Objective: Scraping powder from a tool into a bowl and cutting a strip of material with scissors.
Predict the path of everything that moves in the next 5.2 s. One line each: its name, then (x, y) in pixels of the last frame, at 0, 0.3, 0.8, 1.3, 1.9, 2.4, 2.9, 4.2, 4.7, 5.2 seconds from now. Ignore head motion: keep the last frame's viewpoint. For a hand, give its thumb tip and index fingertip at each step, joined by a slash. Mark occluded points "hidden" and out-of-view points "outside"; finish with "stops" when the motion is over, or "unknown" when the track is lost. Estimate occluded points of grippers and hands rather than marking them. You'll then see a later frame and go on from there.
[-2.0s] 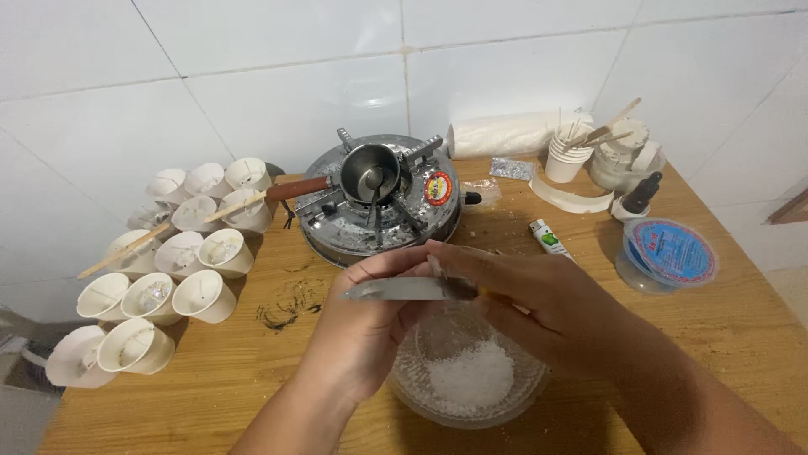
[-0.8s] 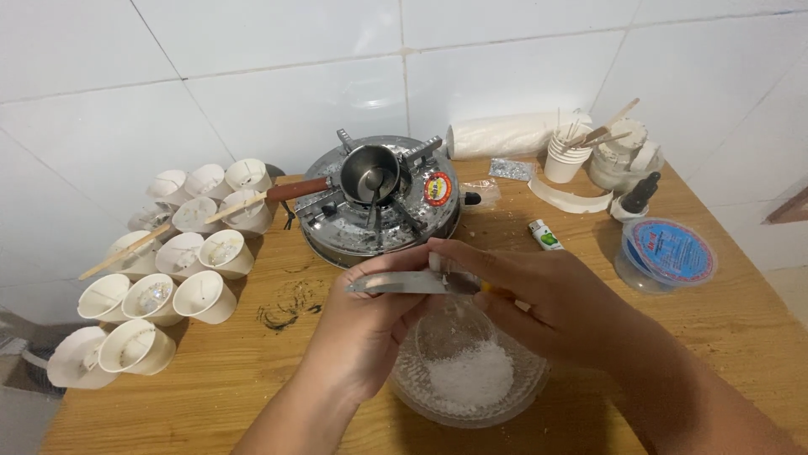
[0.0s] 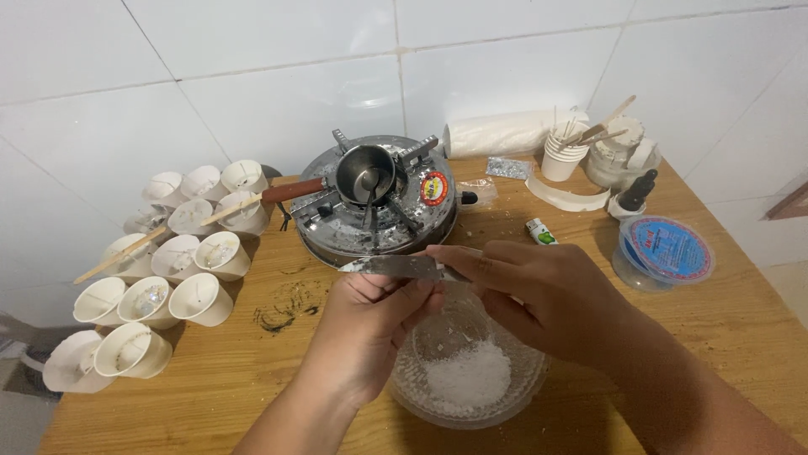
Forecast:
small knife with yellow handle: (417, 267) (419, 289) (418, 283) (417, 271) (420, 290) (417, 275) (421, 292) (421, 286) (421, 289) (418, 276)
left hand: (430, 286)/(432, 264) (431, 285)/(438, 253) (424, 281)/(434, 255) (429, 283)/(436, 263) (429, 277)/(437, 255) (427, 283)/(436, 256) (431, 292)/(439, 254) (433, 288)/(438, 247) (437, 295)/(444, 254) (430, 293)/(434, 267)

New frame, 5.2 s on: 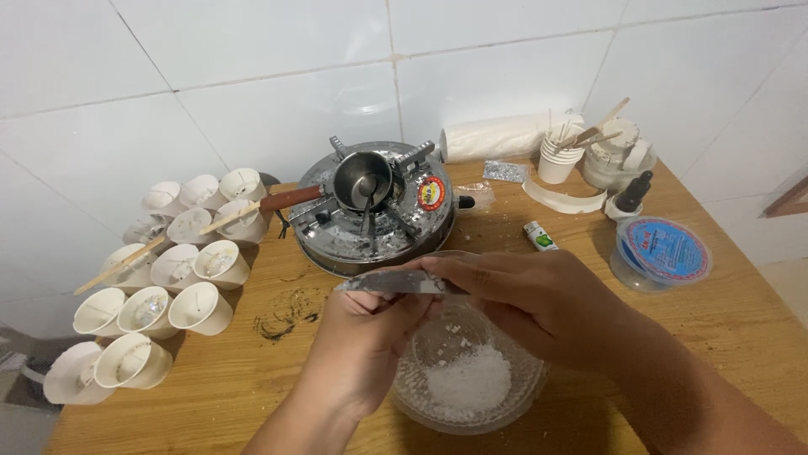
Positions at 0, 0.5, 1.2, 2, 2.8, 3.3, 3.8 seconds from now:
small knife with yellow handle: (415, 282) (420, 297) (421, 287) (416, 269) (426, 290) (418, 306) (417, 307)
small white wax piece: (428, 274) (428, 274) (430, 272) hidden (412, 265) (427, 279) (429, 281)
left hand: (428, 299)/(432, 272) (427, 298)/(429, 258) (428, 293)/(434, 256) (405, 270)/(403, 245) (409, 281)/(395, 243) (422, 283)/(411, 252) (420, 283)/(407, 251)
right hand: (474, 298)/(429, 263) (481, 304)/(431, 255) (475, 298)/(434, 254) (475, 295)/(434, 250) (481, 306)/(454, 238) (481, 310)/(429, 264) (480, 310)/(427, 269)

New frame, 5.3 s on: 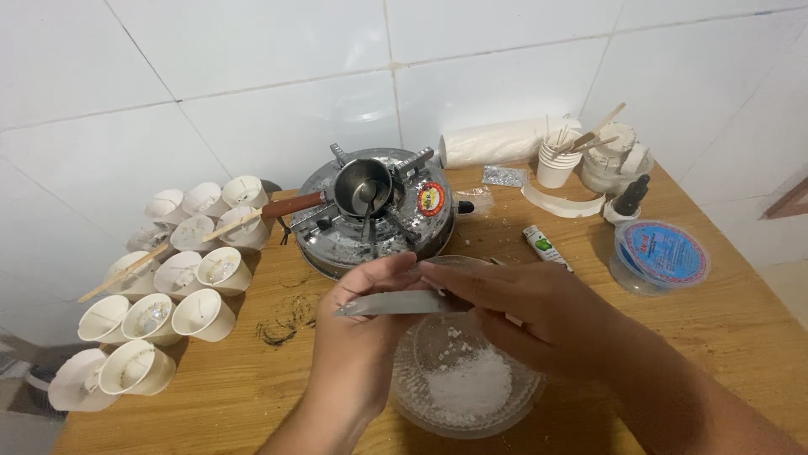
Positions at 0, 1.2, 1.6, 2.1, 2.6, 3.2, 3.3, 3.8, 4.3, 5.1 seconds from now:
left hand: (423, 293)/(411, 259) (429, 301)/(410, 266) (432, 299)/(408, 262) (425, 299)/(404, 263) (416, 290)/(407, 270) (420, 292)/(405, 268) (422, 293)/(406, 269) (420, 293)/(402, 273) (426, 293)/(404, 272) (425, 294)/(399, 268)

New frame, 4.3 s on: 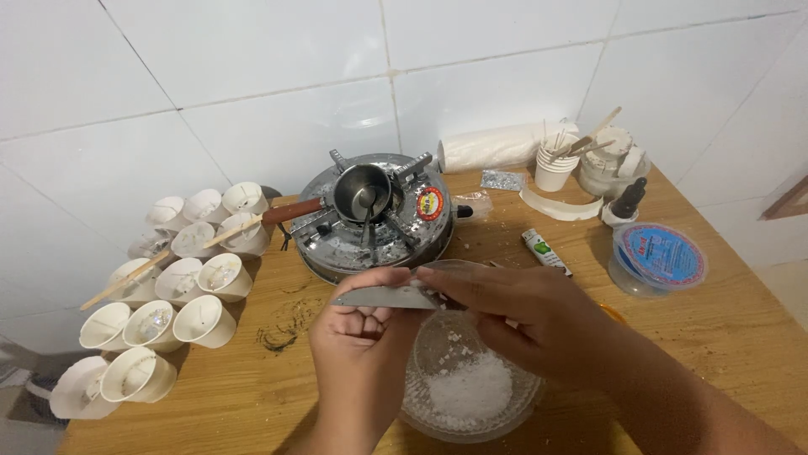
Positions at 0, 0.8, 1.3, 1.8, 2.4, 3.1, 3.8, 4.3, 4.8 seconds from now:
small knife with yellow handle: (410, 297) (408, 298) (410, 293) (408, 293) (418, 302) (413, 304) (419, 307) (416, 293) (419, 313)
small white wax piece: (415, 283) (417, 281) (418, 280) (421, 282) (424, 284) (429, 289) stops
left hand: (424, 298)/(403, 277) (424, 298)/(398, 273) (424, 293)/(424, 263) (426, 294)/(431, 275) (420, 281)/(428, 270) (429, 301)/(429, 286) (433, 301)/(439, 284) (438, 308)/(442, 294) (427, 314)/(434, 287)

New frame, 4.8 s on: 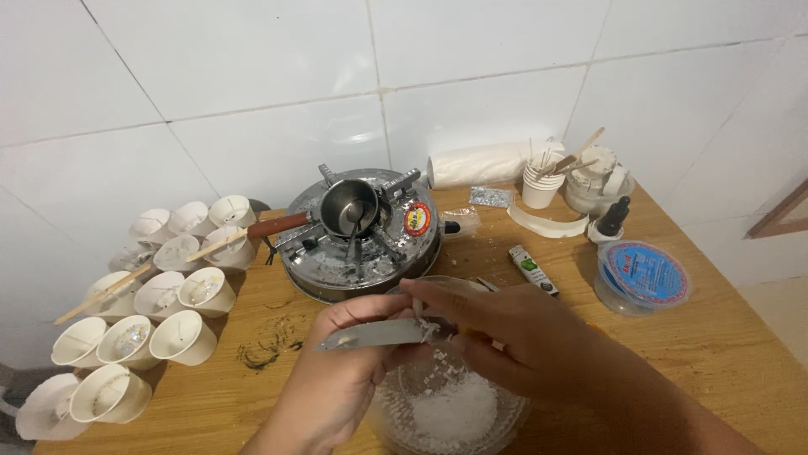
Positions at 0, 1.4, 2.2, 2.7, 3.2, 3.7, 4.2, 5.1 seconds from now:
small knife with yellow handle: (401, 331) (399, 310) (404, 336) (400, 330) (398, 319) (403, 335) (402, 339) (399, 330)
left hand: (411, 331)/(419, 303) (418, 323)/(426, 317) (422, 337)/(434, 305) (423, 334)/(427, 318) (417, 322)/(427, 316) (423, 340)/(428, 304) (422, 331)/(429, 306) (417, 323)/(427, 312)

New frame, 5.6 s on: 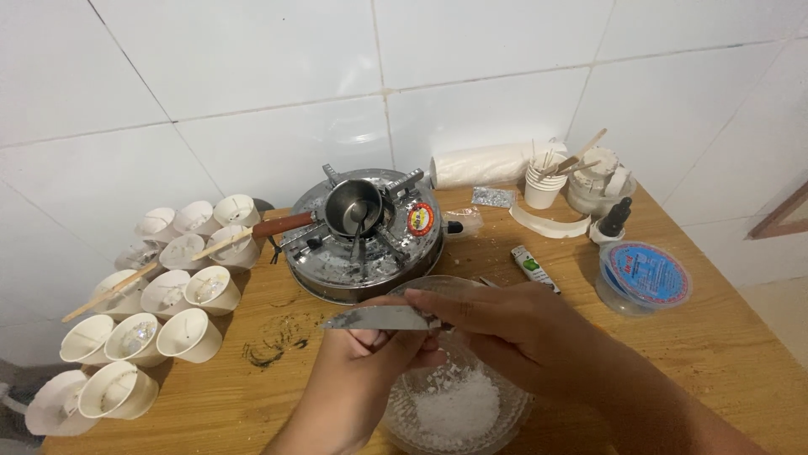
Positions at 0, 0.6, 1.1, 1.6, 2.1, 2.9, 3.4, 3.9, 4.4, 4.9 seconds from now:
small knife with yellow handle: (401, 317) (406, 333) (406, 337) (405, 335) (401, 325) (401, 340) (401, 328) (401, 325) (419, 294) (406, 332)
small white wax piece: (423, 311) (423, 310) (425, 312) (422, 312) hidden hidden hidden hidden (385, 276) (397, 290)
left hand: (423, 325)/(427, 317) (428, 327)/(432, 316) (432, 326)/(434, 310) (424, 316)/(430, 301) (419, 309)/(428, 293) (417, 304)/(422, 275) (388, 296)/(390, 286) (400, 306)/(395, 294) (387, 298)/(378, 270) (396, 301)/(399, 261)
right hand: (467, 328)/(414, 294) (468, 341)/(414, 292) (462, 344)/(413, 291) (456, 344)/(409, 283) (452, 340)/(412, 284) (454, 350)/(416, 285) (457, 335)/(435, 324) (463, 334)/(426, 317) (472, 318)/(451, 275) (460, 338)/(419, 293)

